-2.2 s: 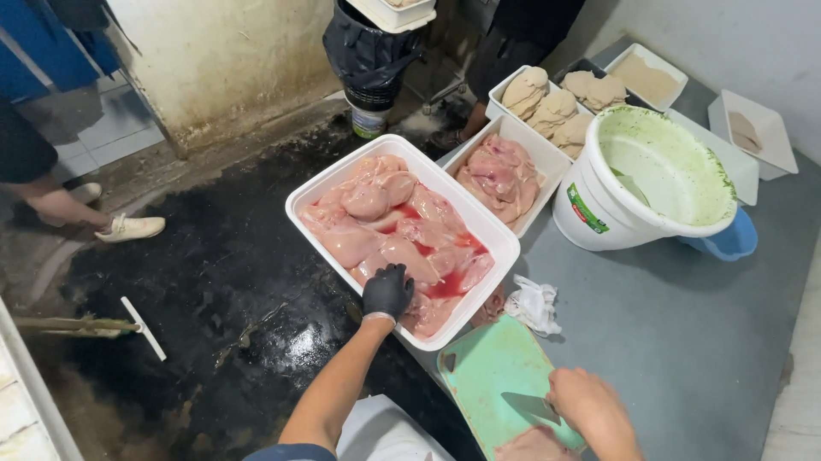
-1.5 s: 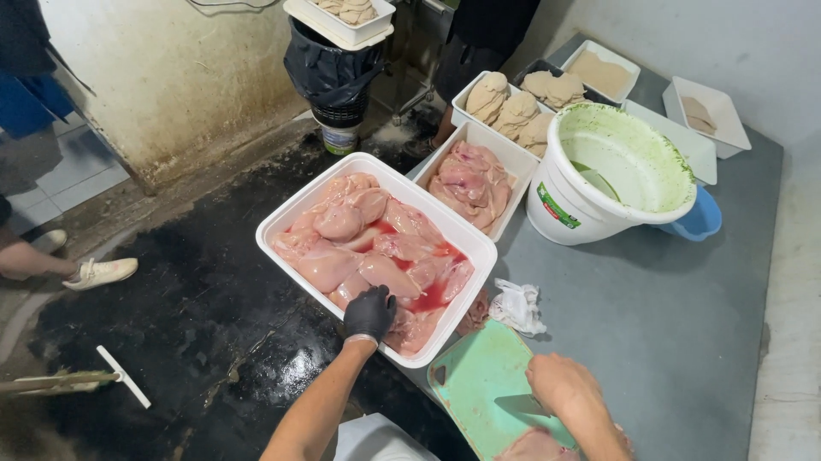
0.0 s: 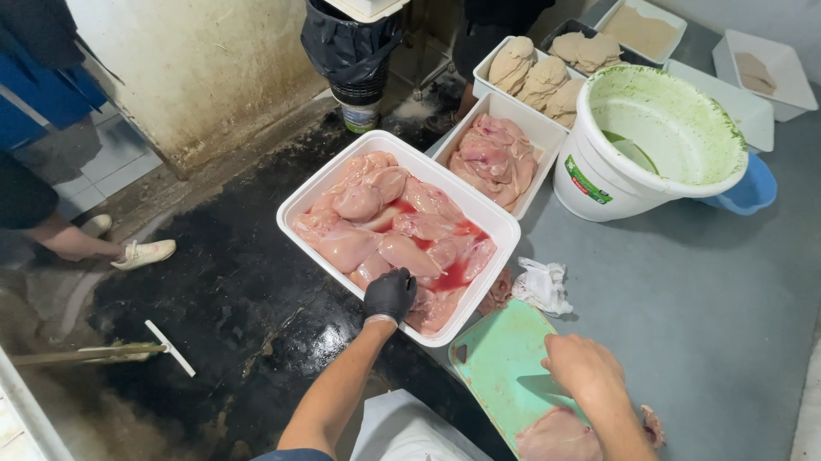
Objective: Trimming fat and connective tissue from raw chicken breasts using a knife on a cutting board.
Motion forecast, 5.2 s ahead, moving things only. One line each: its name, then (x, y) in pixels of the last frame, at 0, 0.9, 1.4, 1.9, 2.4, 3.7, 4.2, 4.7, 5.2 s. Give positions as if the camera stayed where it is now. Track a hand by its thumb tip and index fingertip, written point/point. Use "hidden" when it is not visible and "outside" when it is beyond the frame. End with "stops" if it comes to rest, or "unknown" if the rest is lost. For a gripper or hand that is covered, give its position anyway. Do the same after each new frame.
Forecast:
large kitchen knife: (545, 388) (558, 391) (553, 387) (558, 387) outside (561, 451) (558, 431) (560, 419) (542, 402)
broad raw chicken breast: (559, 437) (559, 437) (559, 437) (559, 437) (559, 437) (556, 391) (559, 395) (542, 400) (545, 393)
left hand: (413, 278)/(405, 282) (414, 279)/(405, 282) (414, 278)/(408, 285) (412, 277)/(406, 286) (510, 348)/(523, 328) (535, 369)/(540, 361) (537, 366)/(534, 362) (529, 361)/(522, 360) (526, 354)/(519, 356)
right hand: (552, 361)/(564, 368) (584, 354)/(580, 354) (565, 345)/(567, 349) (577, 375)/(589, 363) outside outside outside outside/(562, 455) (526, 453)/(540, 431)

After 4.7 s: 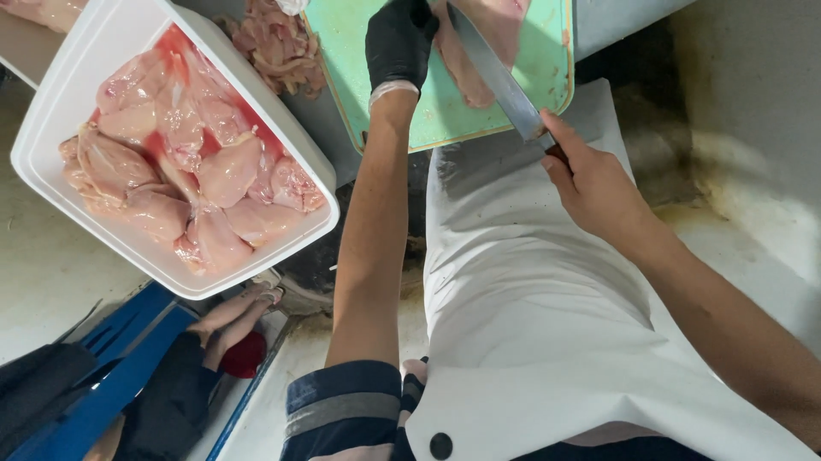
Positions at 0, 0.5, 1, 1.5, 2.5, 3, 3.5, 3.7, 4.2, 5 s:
large kitchen knife: (503, 85) (474, 88) (465, 84) (535, 151) (509, 114) (464, 97) (448, 86) (485, 119) (493, 123) (617, 39)
broad raw chicken breast: (485, 45) (474, 44) (476, 56) (466, 55) (470, 46) (466, 48) (466, 40) (466, 40) (466, 40) outside
chicken fat trimming: hidden hidden hidden hidden hidden hidden (408, 41) (382, 46) hidden hidden
left hand: (431, 14)/(428, 22) (417, 21)/(418, 32) (410, 25)/(411, 40) (377, 36)/(379, 27) (422, 42)/(415, 31) (417, 45)/(410, 30) (400, 48)/(397, 48) (369, 58)/(367, 59) (262, 66)/(231, 38) (544, 34)/outside
right hand: (550, 164)/(546, 114) (512, 166)/(505, 115) (513, 159)/(493, 113) (575, 217)/(562, 181) (557, 185)/(546, 139) (505, 168)/(498, 119) (484, 160)/(476, 114) (529, 192)/(520, 145) (544, 185)/(532, 140) (650, 99)/(656, 123)

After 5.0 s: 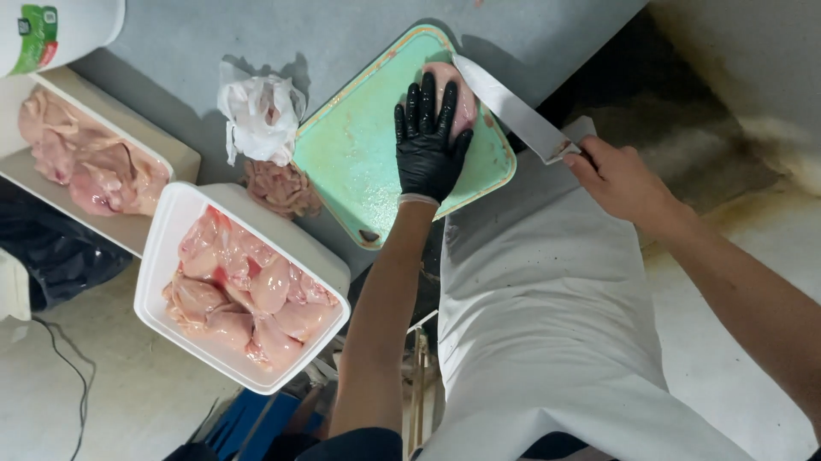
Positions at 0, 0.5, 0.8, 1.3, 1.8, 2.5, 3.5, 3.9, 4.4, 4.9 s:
large kitchen knife: (523, 119) (496, 83) (499, 101) (493, 107) (498, 130) (504, 161) (497, 189) (497, 272) (501, 204) (446, 190)
broad raw chicken breast: (450, 100) (465, 100) (466, 111) (473, 113) (472, 111) (475, 118) (478, 122) (469, 112) (468, 133) (468, 133)
wide raw chicken slice: hidden hidden hidden hidden hidden hidden hidden hidden (384, 148) (323, 222)
left hand: (469, 128)/(452, 85) (482, 137)/(468, 93) (485, 143)/(471, 98) (495, 143)/(484, 100) (495, 139)/(482, 99) (504, 144)/(486, 101) (513, 157)/(487, 101) (488, 124)/(473, 84) (360, 149)/(346, 138) (282, 233)/(278, 226)
right hand: (571, 157)/(589, 174) (537, 121)/(548, 139) (538, 137)/(557, 156) (524, 146)/(539, 157) (513, 152)/(532, 159) (528, 178)/(544, 181) (513, 199)/(535, 209) (538, 284)/(554, 282) (548, 225)/(571, 238) (499, 223)/(519, 231)

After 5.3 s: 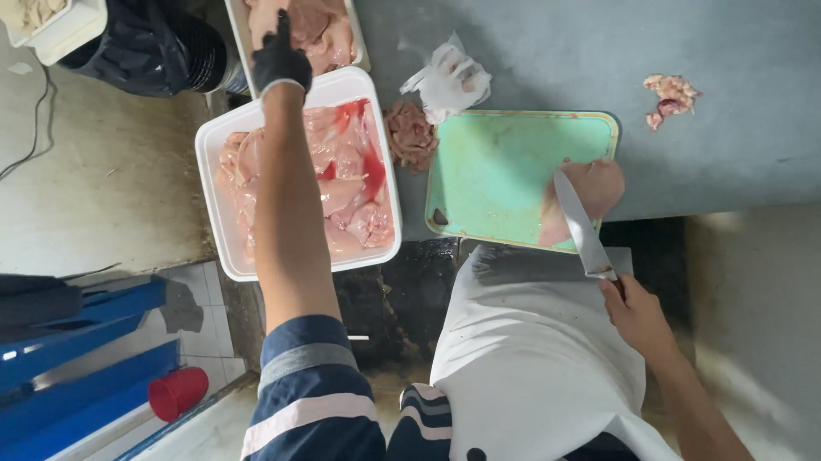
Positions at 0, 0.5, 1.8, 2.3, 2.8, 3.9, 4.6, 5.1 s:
large kitchen knife: (584, 233) (671, 220) (621, 210) (589, 218) (584, 205) (564, 255) (556, 242) (545, 242)
broad raw chicken breast: (584, 199) (597, 181) (567, 170) (574, 175) (577, 180) (568, 192) (565, 184) (562, 185)
wide raw chicken slice: (272, 23) (289, 14) stops
left hand: (284, 50)/(282, 6) (610, 206)/(633, 177) (515, 204)/(509, 177) (570, 182)/(573, 145) (578, 187)/(567, 150) (572, 201)/(560, 158) (571, 197)/(553, 155) (567, 192)/(551, 152)
right hand: (605, 282)/(614, 306) (673, 273)/(674, 297) (634, 263)/(637, 282) (597, 272)/(612, 281) (589, 258)/(596, 273) (568, 276)/(567, 292) (552, 249)/(555, 262) (540, 245)/(542, 254)

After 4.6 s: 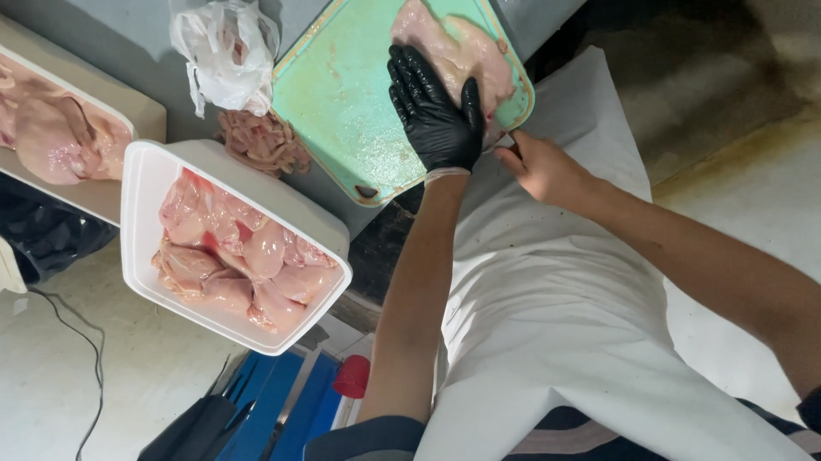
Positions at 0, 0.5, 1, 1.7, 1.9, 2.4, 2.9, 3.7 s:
large kitchen knife: (498, 137) (487, 145) (486, 155) (496, 181) (468, 113) (420, 77) (433, 139) outside
broad raw chicken breast: (455, 61) (455, 64) (460, 72) (454, 84) (454, 84) (454, 84) (454, 84) (441, 79)
small raw chicken slice: hidden hidden hidden (381, 117) (383, 118) (377, 166) (393, 174) hidden
left hand: (470, 81)/(408, 53) (461, 79)/(403, 50) (467, 84)/(415, 52) (363, 106)/(348, 106) (369, 115)/(357, 116) (362, 146)/(356, 145) (384, 161)/(382, 157) (487, 99)/(442, 76)
right hand: (498, 152)/(513, 158) (483, 156)/(495, 157) (485, 167)/(503, 173) (542, 197)/(567, 199) (517, 159)/(544, 159) (474, 116)/(494, 102) (493, 161)/(515, 151) outside

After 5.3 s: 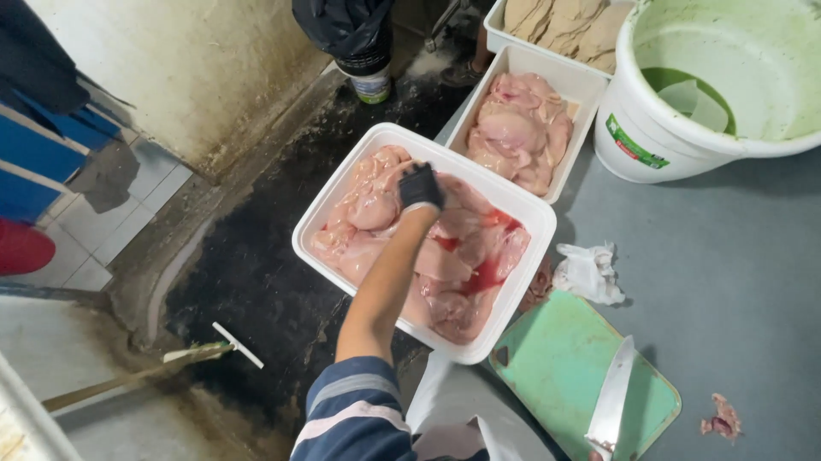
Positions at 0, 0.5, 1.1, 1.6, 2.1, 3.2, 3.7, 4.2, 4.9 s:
large kitchen knife: hidden hidden (615, 420) outside outside (562, 382) outside outside hidden
tapered raw chicken breast: (408, 186) (401, 172) (516, 221) (586, 372) (589, 377) (580, 373) (585, 375) (589, 379) (593, 383)
left hand: (440, 187)/(428, 164) (401, 176)/(400, 169) (526, 239)/(514, 226) (556, 383)/(545, 369) (527, 377)/(546, 369) (525, 381)/(536, 375) (517, 361)/(524, 359) (555, 296)/(562, 287) (620, 399)/(608, 392)

